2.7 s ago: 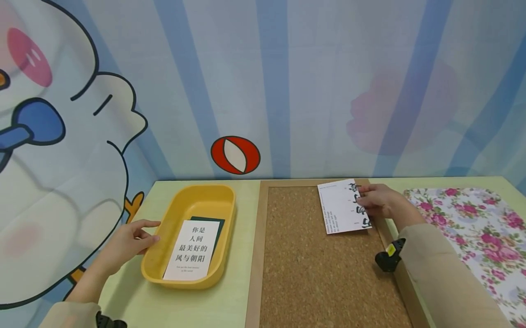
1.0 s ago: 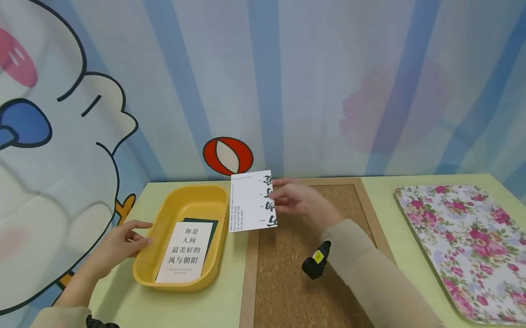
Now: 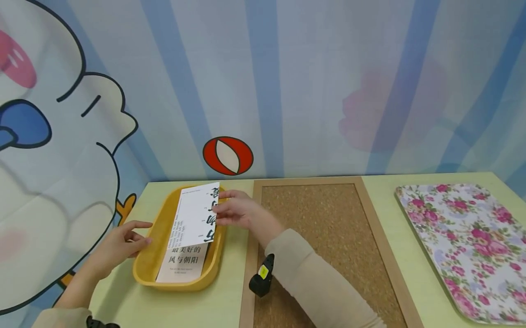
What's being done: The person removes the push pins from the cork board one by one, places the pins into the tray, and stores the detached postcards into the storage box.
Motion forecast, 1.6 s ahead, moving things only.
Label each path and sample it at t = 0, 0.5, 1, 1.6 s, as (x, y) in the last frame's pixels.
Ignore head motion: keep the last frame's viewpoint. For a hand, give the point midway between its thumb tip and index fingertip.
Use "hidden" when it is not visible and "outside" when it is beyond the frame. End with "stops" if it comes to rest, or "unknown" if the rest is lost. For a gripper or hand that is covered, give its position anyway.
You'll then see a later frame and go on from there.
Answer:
white postcard with black calligraphy: (195, 215) (188, 223) (183, 237) (183, 243)
right hand: (217, 200) (208, 206) (195, 217) (198, 218)

